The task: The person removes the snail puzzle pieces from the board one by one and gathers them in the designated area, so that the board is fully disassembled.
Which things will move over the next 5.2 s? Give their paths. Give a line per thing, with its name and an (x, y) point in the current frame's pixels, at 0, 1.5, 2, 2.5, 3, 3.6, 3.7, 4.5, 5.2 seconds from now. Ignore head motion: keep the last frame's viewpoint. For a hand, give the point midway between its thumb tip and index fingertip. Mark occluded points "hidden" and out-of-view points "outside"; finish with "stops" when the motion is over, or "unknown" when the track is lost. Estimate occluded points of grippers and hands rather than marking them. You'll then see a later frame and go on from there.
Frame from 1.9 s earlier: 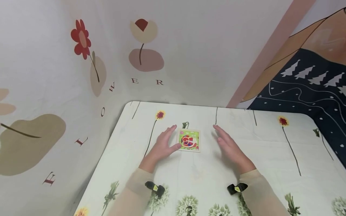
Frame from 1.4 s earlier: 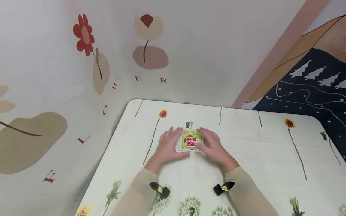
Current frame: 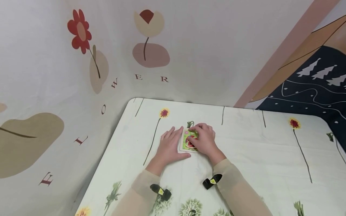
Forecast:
green corner puzzle piece with pink flower: (187, 133) (186, 133) (187, 132) (187, 132) (192, 130) (207, 132) (209, 132) (220, 135) (219, 136)
right hand: (184, 134) (183, 132) (184, 133) (183, 132) (188, 130) (204, 130) (206, 131) (218, 134) (216, 135)

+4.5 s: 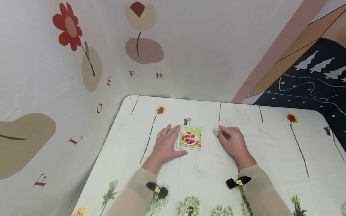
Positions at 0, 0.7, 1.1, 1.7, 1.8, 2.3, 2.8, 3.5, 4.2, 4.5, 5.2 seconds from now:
right hand: (215, 130) (213, 132) (208, 130) (191, 131) (188, 131) (186, 132) (187, 131) (187, 131) (184, 131) (184, 130) (186, 129)

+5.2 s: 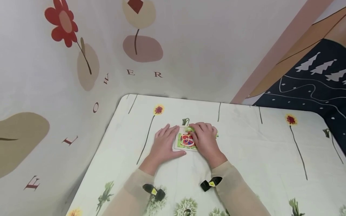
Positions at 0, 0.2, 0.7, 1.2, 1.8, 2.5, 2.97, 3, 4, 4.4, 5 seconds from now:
green edge puzzle piece with red tab: (189, 130) (194, 129) (207, 129) (226, 132) (227, 134) stops
right hand: (185, 129) (189, 129) (202, 129) (221, 131) (222, 134) (223, 134) (223, 131) (223, 131) (194, 134) stops

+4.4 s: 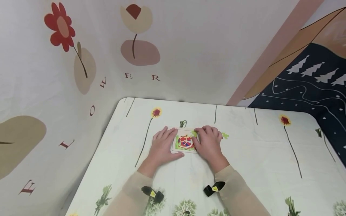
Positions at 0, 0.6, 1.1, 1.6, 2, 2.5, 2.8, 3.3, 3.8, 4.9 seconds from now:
green corner puzzle piece: (195, 134) (194, 134) (194, 134) (195, 134) (193, 133) (194, 133) (193, 132) (201, 130) (211, 131) (236, 136)
right hand: (189, 134) (189, 135) (189, 135) (188, 135) (187, 135) (186, 133) (186, 133) (194, 131) (205, 131) (231, 136)

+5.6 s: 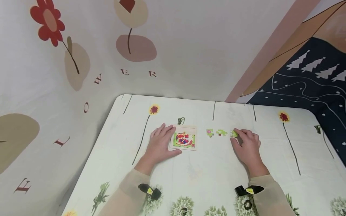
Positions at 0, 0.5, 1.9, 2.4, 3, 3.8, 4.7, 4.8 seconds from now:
right hand: (230, 134) (230, 134) (190, 137) (174, 138) stops

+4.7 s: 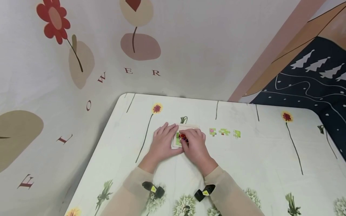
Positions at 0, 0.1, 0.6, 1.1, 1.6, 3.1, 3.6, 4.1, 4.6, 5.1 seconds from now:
green and red snail shell puzzle piece: (180, 136) (180, 136) (180, 136) (180, 137) (180, 137) (195, 138) (212, 144) stops
right hand: (175, 136) (176, 135) (176, 134) (175, 139) (174, 138) (188, 139) (205, 145) (208, 144) (200, 143) (177, 143)

